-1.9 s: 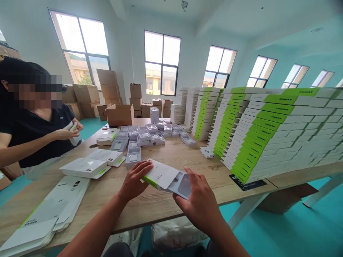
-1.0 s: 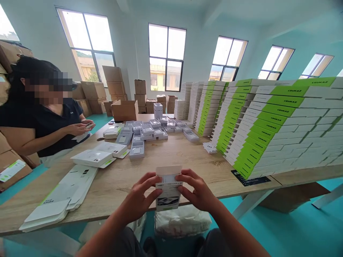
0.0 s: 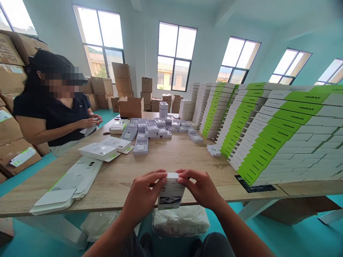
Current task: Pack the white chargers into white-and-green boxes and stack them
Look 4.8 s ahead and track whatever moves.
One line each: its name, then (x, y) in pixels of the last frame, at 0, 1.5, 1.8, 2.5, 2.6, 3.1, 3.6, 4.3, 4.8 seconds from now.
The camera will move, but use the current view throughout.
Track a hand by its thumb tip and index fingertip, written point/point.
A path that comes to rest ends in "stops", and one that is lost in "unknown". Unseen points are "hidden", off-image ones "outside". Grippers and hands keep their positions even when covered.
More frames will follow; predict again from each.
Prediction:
white-and-green charger box: (171, 191) (313, 88) (301, 87) stops
white-and-green charger box: (99, 151) (99, 151) (99, 151) (106, 147) (107, 151) (120, 156) (132, 184) (141, 175) (148, 168)
plastic tray with white charger: (141, 146) (141, 146) (141, 146) (141, 146) (141, 146) (141, 146) (164, 160) (181, 177) (176, 178)
right hand: (179, 180)/(178, 182) (311, 80)/(322, 76) (213, 155)/(213, 148) (185, 179)/(183, 178) (184, 178)/(183, 179) (166, 172)/(161, 167) (159, 168)/(156, 168) (186, 189)/(185, 171) (208, 152)/(209, 148)

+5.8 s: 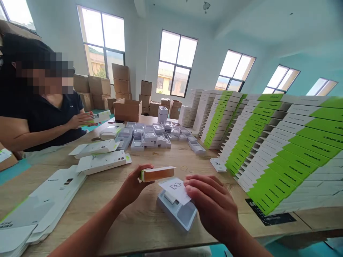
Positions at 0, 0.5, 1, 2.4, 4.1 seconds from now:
white-and-green charger box: (158, 173) (158, 175) (165, 187) (171, 229) (186, 207)
plastic tray with white charger: (177, 208) (175, 207) (196, 218) hidden hidden
left hand: (152, 179)/(151, 168) (147, 179)/(150, 169) (155, 187)/(161, 180) (158, 233)/(166, 227) unknown
right hand: (192, 190)/(185, 185) (182, 223)/(181, 195) (197, 236)/(199, 198) (193, 238)/(190, 234) outside/(214, 214)

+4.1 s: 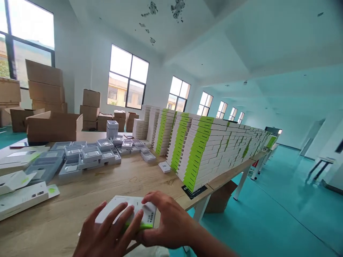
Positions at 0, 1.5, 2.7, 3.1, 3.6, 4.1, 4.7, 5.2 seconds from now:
white-and-green charger box: (129, 213) (180, 186) stops
white-and-green charger box: (27, 199) (27, 199) (90, 199) (92, 202) (88, 195) (83, 186) (80, 186) (62, 180)
plastic tray with white charger: (148, 156) (148, 156) (147, 155) (131, 169) (131, 169) (131, 169) (131, 169) (120, 174)
small white leaflet: hidden hidden hidden hidden (163, 166) (156, 160) hidden hidden
right hand: (138, 240)/(141, 202) (129, 205)/(130, 205) (140, 163)/(142, 159) (148, 171)/(147, 165) (164, 170)/(165, 167) (160, 159)/(158, 160) (121, 179)/(119, 173) (124, 178)/(121, 170)

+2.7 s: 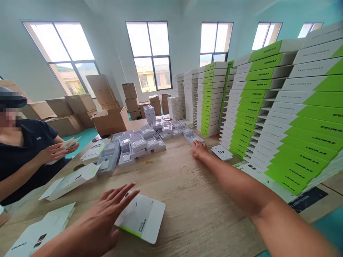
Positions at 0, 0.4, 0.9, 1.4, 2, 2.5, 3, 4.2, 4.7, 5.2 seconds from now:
white-and-green charger box: (138, 216) (144, 219) (133, 221) (118, 225) (122, 224) (106, 205) (128, 204) outside outside outside
plastic tray with white charger: (193, 138) (178, 156) (178, 156) (178, 156) (178, 156) (167, 161) (175, 167) (172, 230) outside hidden
small white leaflet: hidden hidden (219, 151) (212, 147) hidden hidden hidden hidden hidden hidden
left hand: (109, 226)/(137, 191) (136, 235)/(149, 198) unknown
right hand: (187, 149)/(188, 144) (199, 159)/(197, 151) (222, 157)/(222, 153) (219, 146)/(215, 147) (170, 182)/(167, 172) (173, 168)/(168, 158) (179, 178)/(175, 162) outside/(191, 236) outside outside

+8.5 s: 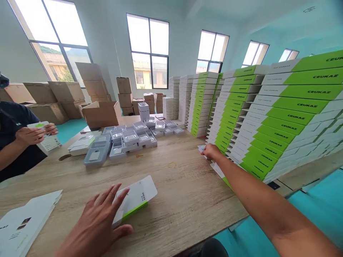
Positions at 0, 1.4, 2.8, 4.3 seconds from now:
white-and-green charger box: (134, 200) (118, 177) (95, 175) (112, 209)
plastic tray with white charger: hidden hidden (128, 142) (166, 224)
left hand: (124, 224)/(127, 192) (127, 183)/(126, 173) (120, 179)/(111, 174) (132, 194)/(134, 180)
right hand: (201, 154)/(203, 151) (201, 146)/(204, 143) (131, 147)/(136, 140) (179, 255)/(177, 208)

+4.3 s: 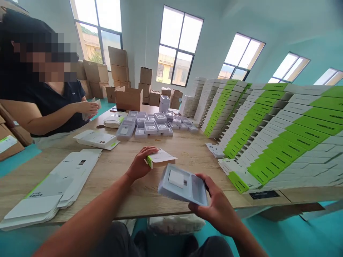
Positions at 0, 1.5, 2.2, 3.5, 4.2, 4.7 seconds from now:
white-and-green charger box: (160, 158) (171, 202) (170, 205) (224, 183) (240, 172) (240, 171)
plastic tray with white charger: (183, 186) (172, 189) hidden hidden hidden hidden
left hand: (157, 161)/(160, 152) (156, 198)/(162, 193) (166, 195)/(164, 188) (218, 214)/(231, 214) (236, 161)/(233, 158) (236, 161)/(232, 157)
right hand: (191, 205)/(192, 178) (182, 200)/(177, 191) (179, 193)/(179, 191) (230, 203)/(229, 180) (241, 188)/(239, 166) (246, 180)/(241, 172)

